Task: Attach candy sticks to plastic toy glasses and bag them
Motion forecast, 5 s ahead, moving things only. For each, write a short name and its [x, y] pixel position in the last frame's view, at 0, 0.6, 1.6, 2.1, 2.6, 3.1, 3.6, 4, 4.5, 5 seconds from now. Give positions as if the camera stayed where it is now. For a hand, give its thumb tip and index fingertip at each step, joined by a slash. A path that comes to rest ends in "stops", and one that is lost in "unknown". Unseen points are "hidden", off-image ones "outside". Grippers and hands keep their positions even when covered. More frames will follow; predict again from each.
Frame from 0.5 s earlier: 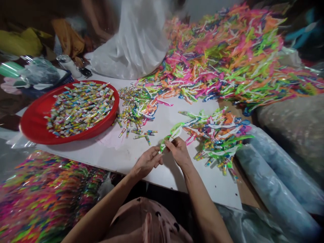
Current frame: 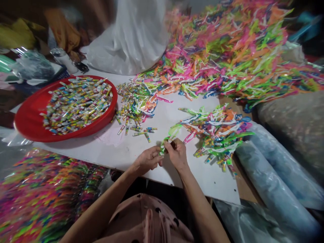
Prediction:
blue toy glasses: hidden hidden hidden hidden hidden hidden [150, 130] [149, 139] [148, 151] [148, 143]
bunch of candy sticks: hidden hidden [134, 131] [133, 135] [146, 146] [128, 135] [127, 139] [129, 144] [124, 130] [125, 144]
left hand: [164, 158]/[164, 153] [165, 159]/[163, 159] [137, 143]/[137, 136] [136, 142]/[136, 141] [147, 139]/[148, 141] [131, 130]/[130, 130] [132, 133]/[130, 130] [139, 141]/[137, 139] [134, 128]/[131, 127] [134, 142]/[134, 141]
right hand: [165, 141]/[167, 146] [166, 145]/[169, 150] [160, 130]/[159, 130] [151, 135]/[152, 134] [151, 145]/[150, 145] [135, 136]/[132, 127] [157, 127]/[152, 126] [155, 135]/[150, 134] [152, 140]/[149, 141] [153, 137]/[149, 136]

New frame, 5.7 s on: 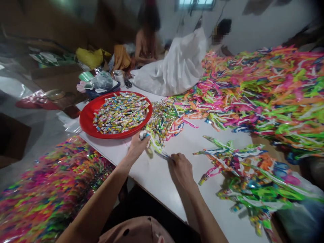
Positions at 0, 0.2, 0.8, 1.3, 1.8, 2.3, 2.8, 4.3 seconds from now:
yellow toy glasses: [153, 144] [168, 167] [179, 184] [202, 170] [201, 166] [201, 171] [251, 162] hidden
blue toy glasses: [164, 155] [173, 149] [174, 150] [174, 150] [174, 150] [174, 150] [174, 150] [192, 163]
bunch of candy sticks: [144, 136] [160, 151] [163, 159] [166, 166] [171, 171] [170, 174] [157, 162] [170, 177]
left hand: [150, 138]/[149, 137] [166, 156]/[168, 154] [171, 164]/[169, 161] [175, 170]/[173, 170] [180, 177]/[179, 171] [179, 180]/[177, 176] [168, 165]/[167, 164] [176, 177]/[175, 180]
right hand: [174, 159]/[171, 156] [174, 151]/[174, 141] [189, 190]/[186, 187] [184, 166]/[183, 166] [185, 165]/[185, 166] [183, 169]/[184, 172] [229, 158]/[231, 155] [185, 165]/[185, 164]

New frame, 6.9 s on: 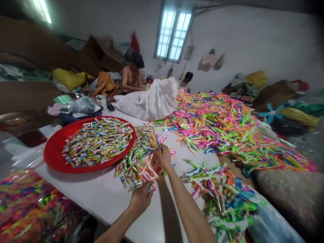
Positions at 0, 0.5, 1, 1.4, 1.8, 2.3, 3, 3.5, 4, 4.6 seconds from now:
blue toy glasses: hidden [147, 188] [154, 182] [178, 188] [178, 191] [178, 193] hidden hidden hidden hidden
yellow toy glasses: hidden hidden [165, 186] [165, 186] [165, 186] [165, 186] [161, 195] [174, 185] [173, 185] [172, 194]
bunch of candy sticks: [150, 188] [147, 187] [143, 185] [154, 196] [155, 205] [155, 207] [151, 201] [155, 201] [156, 203] [160, 210]
bunch of multicolored toy glasses: [149, 164] [154, 162] [157, 161] stops
left hand: [150, 189]/[154, 184] [147, 177]/[141, 179] [155, 187]/[150, 182] [158, 196]/[159, 194] [162, 207]/[161, 198] [166, 210]/[164, 205] [156, 203]/[153, 197] [159, 200]/[159, 199] [161, 201]/[160, 200] [162, 209]/[161, 210]
right hand: [159, 149]/[159, 145] [159, 186]/[152, 179] [166, 187]/[166, 177] [173, 192]/[174, 191] [170, 193]/[172, 190] [170, 198]/[170, 197] [168, 189]/[165, 190] [168, 187]/[170, 187] [167, 190]/[168, 191] [168, 197]/[169, 200]

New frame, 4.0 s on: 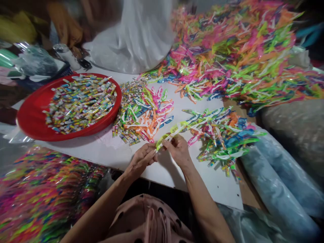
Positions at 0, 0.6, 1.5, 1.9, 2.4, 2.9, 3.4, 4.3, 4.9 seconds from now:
yellow toy glasses: [170, 135] [169, 142] hidden hidden hidden hidden hidden hidden hidden
orange toy glasses: hidden hidden hidden [152, 127] [160, 143] [173, 135] [173, 142] [221, 120] hidden
bunch of candy sticks: hidden hidden hidden hidden [145, 154] [154, 157] [157, 160] [161, 150] [153, 148]
left hand: [157, 150]/[158, 148] [159, 156]/[160, 156] [141, 139]/[143, 139] [143, 135]/[146, 136] [151, 152]/[150, 150] [156, 157]/[157, 156] [162, 163]/[162, 163] [170, 151]/[170, 150] [158, 147]/[158, 145]
right hand: [163, 140]/[164, 141] [165, 146]/[166, 147] [175, 139]/[172, 134] [160, 131]/[156, 128] [165, 150]/[165, 149] [163, 147]/[164, 142] [163, 150]/[163, 152] [210, 125]/[215, 124] [172, 123]/[170, 122]

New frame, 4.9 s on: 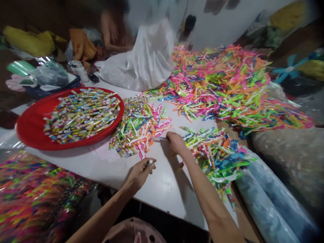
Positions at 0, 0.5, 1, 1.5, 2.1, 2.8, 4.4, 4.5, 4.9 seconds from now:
blue toy glasses: [162, 139] [167, 150] [171, 163] hidden hidden hidden hidden hidden hidden
orange toy glasses: hidden hidden hidden hidden hidden [145, 142] [151, 157] [150, 157] [152, 158]
bunch of candy sticks: [149, 164] [155, 167] [156, 175] hidden hidden hidden hidden hidden hidden
left hand: [154, 164]/[154, 162] [157, 170]/[157, 166] [160, 175]/[159, 177] [135, 157]/[132, 156] [120, 150]/[118, 145] [127, 151]/[124, 143] [119, 139]/[116, 140] [122, 139]/[118, 138] [128, 139]/[122, 135]
right hand: [170, 139]/[167, 138] [161, 157]/[163, 157] [161, 165]/[164, 170] unknown

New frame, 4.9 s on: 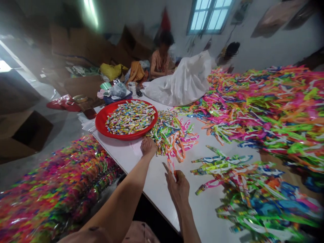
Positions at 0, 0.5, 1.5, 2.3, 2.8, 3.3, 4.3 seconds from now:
orange toy glasses: [172, 167] [174, 171] [181, 180] [184, 175] [190, 162] [192, 172] [189, 179]
bunch of candy sticks: hidden [150, 144] [155, 166] [163, 166] [167, 172] [172, 178] [168, 184]
left hand: [154, 144]/[150, 139] [153, 144]/[155, 143] [154, 164]/[158, 164] [169, 162]/[170, 164] [174, 175]/[173, 176] [178, 185]/[175, 180] [177, 193]/[172, 192]

